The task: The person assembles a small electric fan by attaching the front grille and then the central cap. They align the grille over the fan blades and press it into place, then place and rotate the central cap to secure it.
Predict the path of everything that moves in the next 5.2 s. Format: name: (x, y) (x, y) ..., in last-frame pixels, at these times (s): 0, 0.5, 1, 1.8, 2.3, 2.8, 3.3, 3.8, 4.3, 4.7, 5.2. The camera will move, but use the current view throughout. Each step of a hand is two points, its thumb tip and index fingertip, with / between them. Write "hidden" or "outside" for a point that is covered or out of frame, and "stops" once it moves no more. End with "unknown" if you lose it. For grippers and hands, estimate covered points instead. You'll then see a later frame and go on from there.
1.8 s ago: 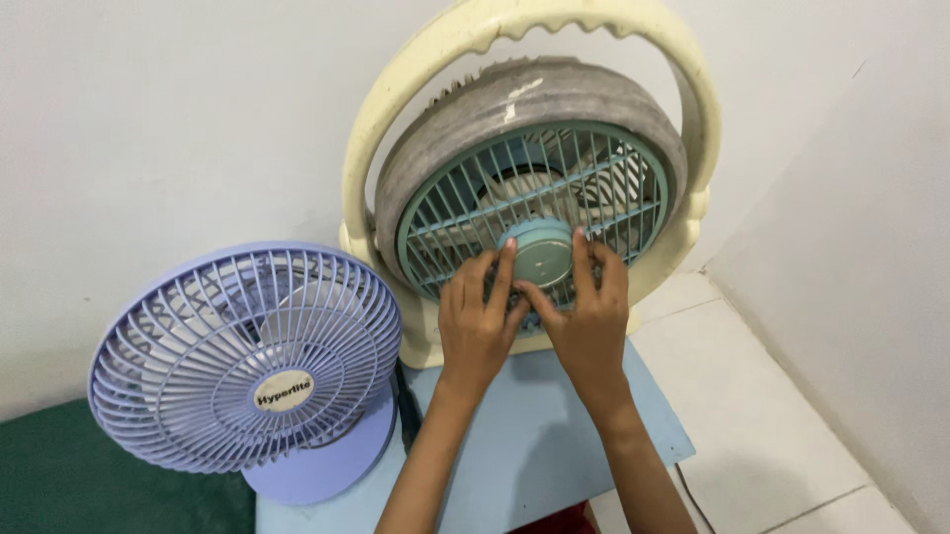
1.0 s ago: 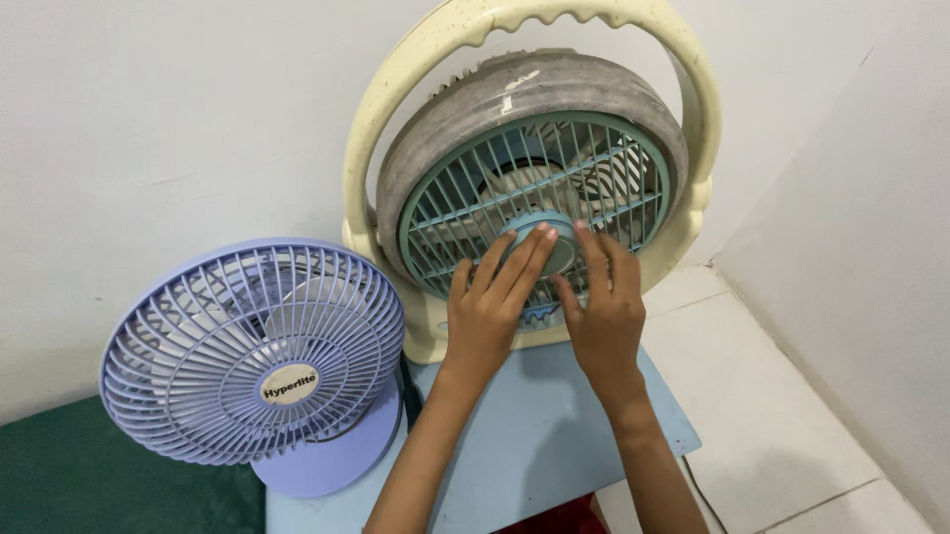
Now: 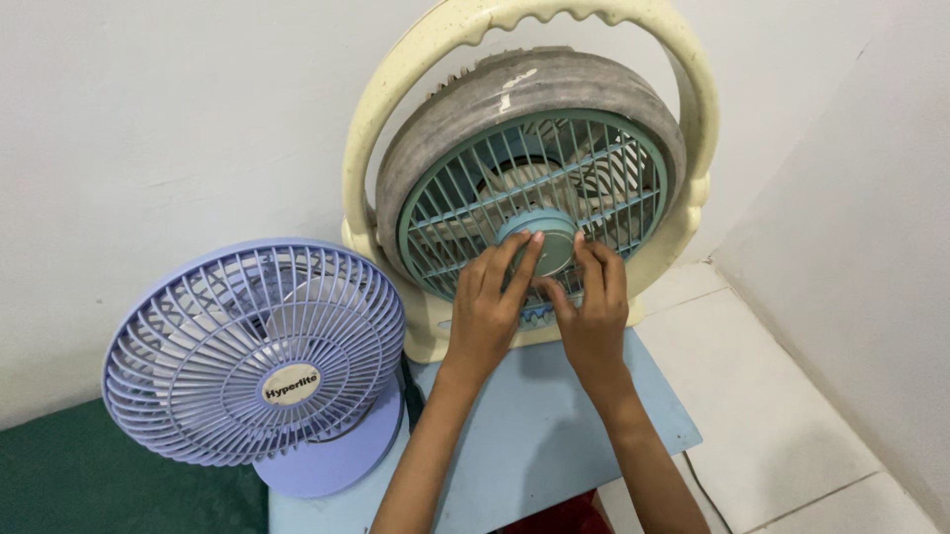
left hand: (522, 282)/(539, 236) (494, 274)/(531, 226) (508, 277)/(506, 235) (520, 260)/(541, 221) (518, 271)/(510, 236) (515, 273)/(526, 225) (519, 255)/(517, 222) (523, 270)/(511, 242) (531, 266)/(537, 225) (534, 256)/(532, 221) (509, 265)/(504, 244)
right hand: (541, 280)/(577, 238) (557, 278)/(590, 255) (535, 279)/(567, 226) (545, 279)/(583, 237) (524, 278)/(575, 238) (564, 266)/(582, 249) (534, 284)/(567, 230) (517, 271)/(573, 246) (545, 278)/(571, 269) (534, 279)/(562, 224) (521, 278)/(576, 251)

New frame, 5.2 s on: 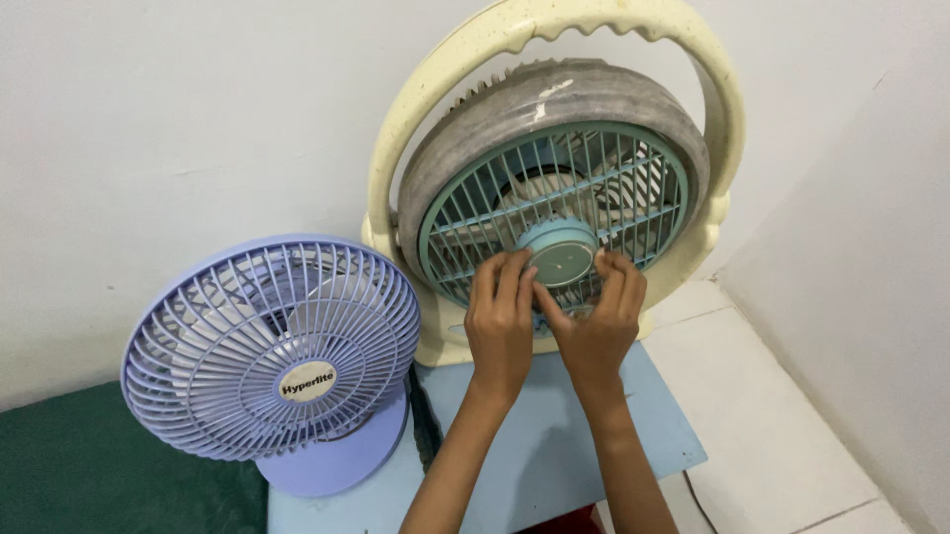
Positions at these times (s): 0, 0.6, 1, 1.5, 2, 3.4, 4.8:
left hand: (530, 273)/(526, 253) (575, 262)/(582, 229) (549, 277)/(545, 250) (544, 266)/(543, 240) (553, 271)/(559, 239) (534, 271)/(540, 245) (537, 266)/(536, 244)
right hand: (539, 286)/(595, 262) (568, 284)/(603, 249) (555, 285)/(603, 250) (570, 290)/(581, 279) (553, 291)/(582, 241) (555, 287)/(579, 240) (564, 286)/(560, 237)

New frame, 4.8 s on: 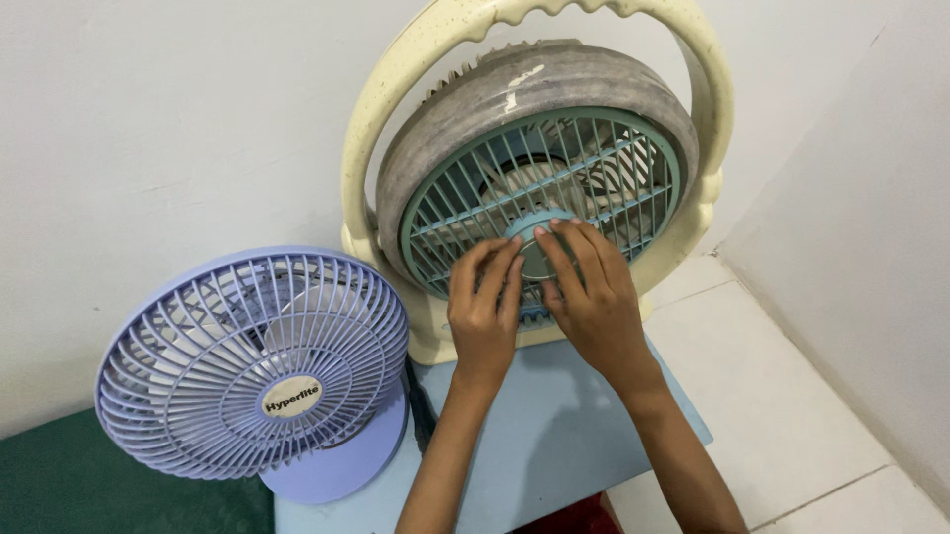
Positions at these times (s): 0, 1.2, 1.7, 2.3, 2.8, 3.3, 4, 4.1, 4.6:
left hand: (519, 263)/(516, 240) (515, 270)/(513, 244) (517, 264)/(518, 238) (519, 272)/(512, 241) (502, 282)/(526, 229) (531, 266)/(540, 232) (566, 274)/(588, 252) (543, 272)/(568, 248) (510, 284)/(504, 254)
right hand: (549, 281)/(540, 232) (522, 264)/(584, 242) (520, 279)/(567, 231) (529, 272)/(584, 254) (550, 281)/(565, 225) (522, 289)/(565, 268) (566, 290)/(608, 238) (560, 287)/(597, 219) (533, 284)/(573, 225)

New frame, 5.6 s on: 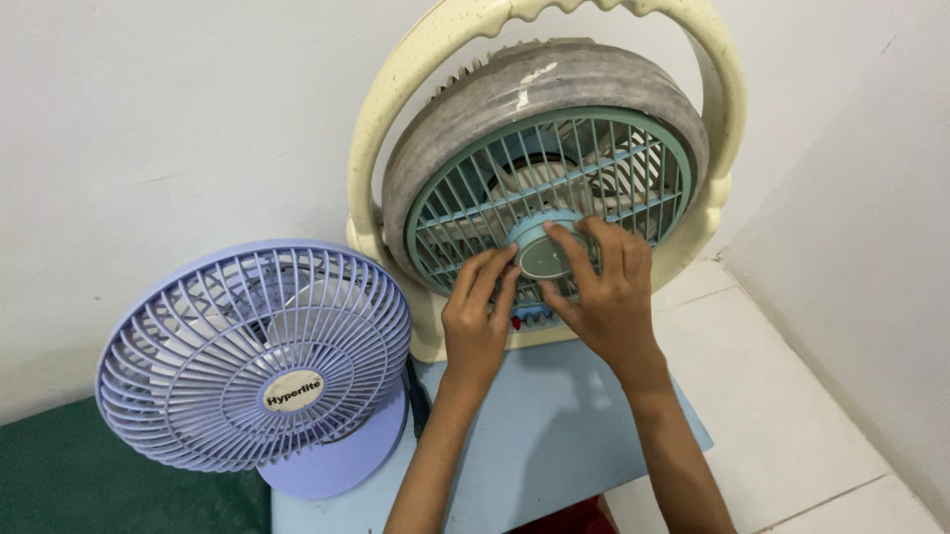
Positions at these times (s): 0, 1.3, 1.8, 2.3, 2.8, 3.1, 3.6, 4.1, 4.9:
left hand: (518, 272)/(515, 246) (537, 275)/(520, 239) (513, 277)/(547, 227) (532, 279)/(514, 247) (521, 277)/(528, 234) (519, 276)/(535, 233) (519, 267)/(521, 242) (521, 267)/(520, 237) (508, 273)/(519, 243)
right hand: (544, 281)/(552, 225) (537, 284)/(597, 244) (542, 286)/(572, 230) (538, 278)/(573, 223) (527, 277)/(593, 233) (533, 281)/(567, 228) (527, 284)/(595, 233) (521, 275)/(590, 238) (526, 278)/(584, 231)

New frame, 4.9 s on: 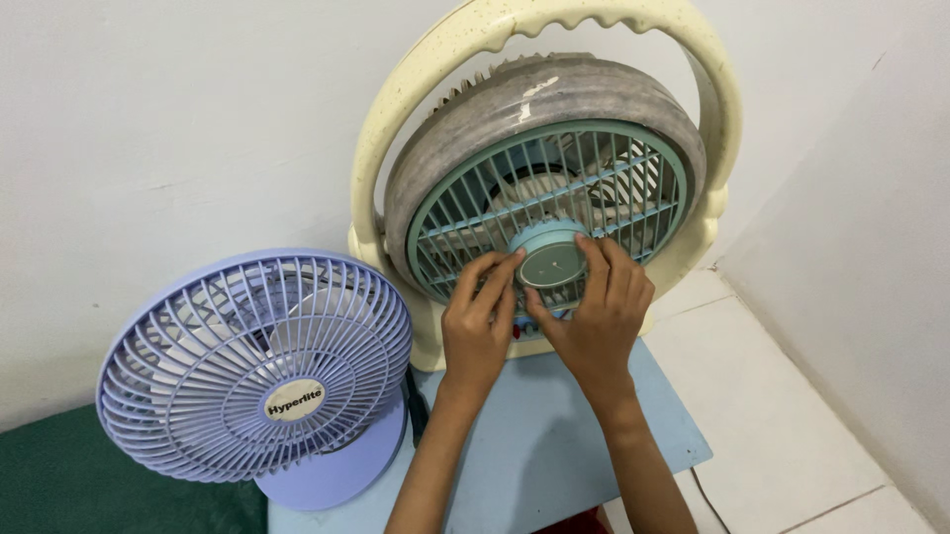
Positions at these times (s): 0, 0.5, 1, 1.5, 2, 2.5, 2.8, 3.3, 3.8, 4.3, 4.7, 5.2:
right hand: (526, 287)/(583, 240) (519, 275)/(597, 250) (540, 284)/(551, 235) (531, 282)/(572, 236) (518, 271)/(592, 244) (540, 288)/(557, 234) (550, 281)/(533, 239) (564, 274)/(533, 240) (533, 279)/(561, 233) (521, 278)/(581, 238) (521, 279)/(587, 240) (535, 284)/(560, 235)

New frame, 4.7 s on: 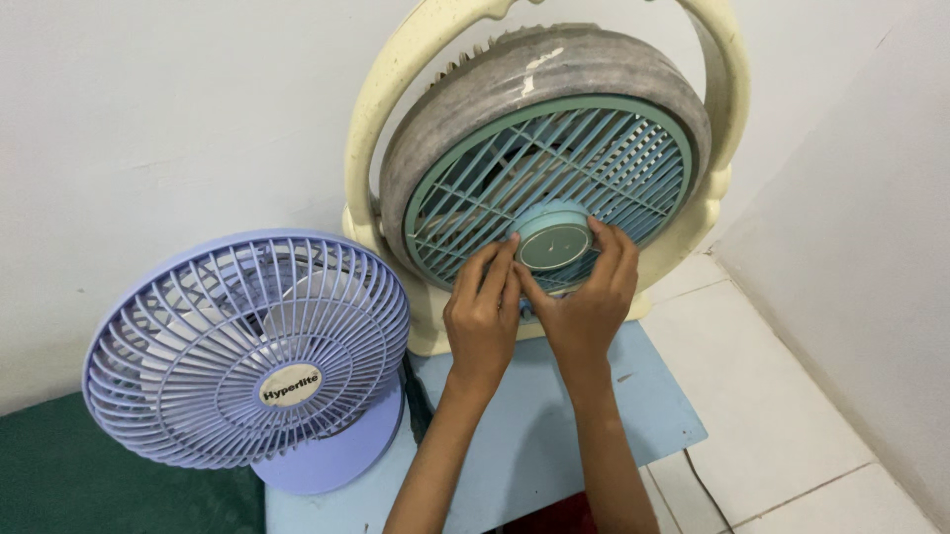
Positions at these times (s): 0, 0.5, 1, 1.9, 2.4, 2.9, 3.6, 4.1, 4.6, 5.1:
left hand: (512, 267)/(513, 237) (499, 262)/(507, 224) (489, 260)/(497, 221) (490, 255)/(496, 221) (492, 255)/(494, 222) (488, 256)/(494, 221) (485, 251)/(498, 217) (489, 249)/(496, 218) stops
right hand: (523, 266)/(591, 225) (537, 271)/(564, 220) (531, 268)/(579, 219) (513, 241)/(589, 242) (509, 265)/(596, 227) (554, 269)/(539, 218) (540, 265)/(556, 217) (518, 264)/(577, 218) (514, 267)/(582, 219) (540, 272)/(552, 220)

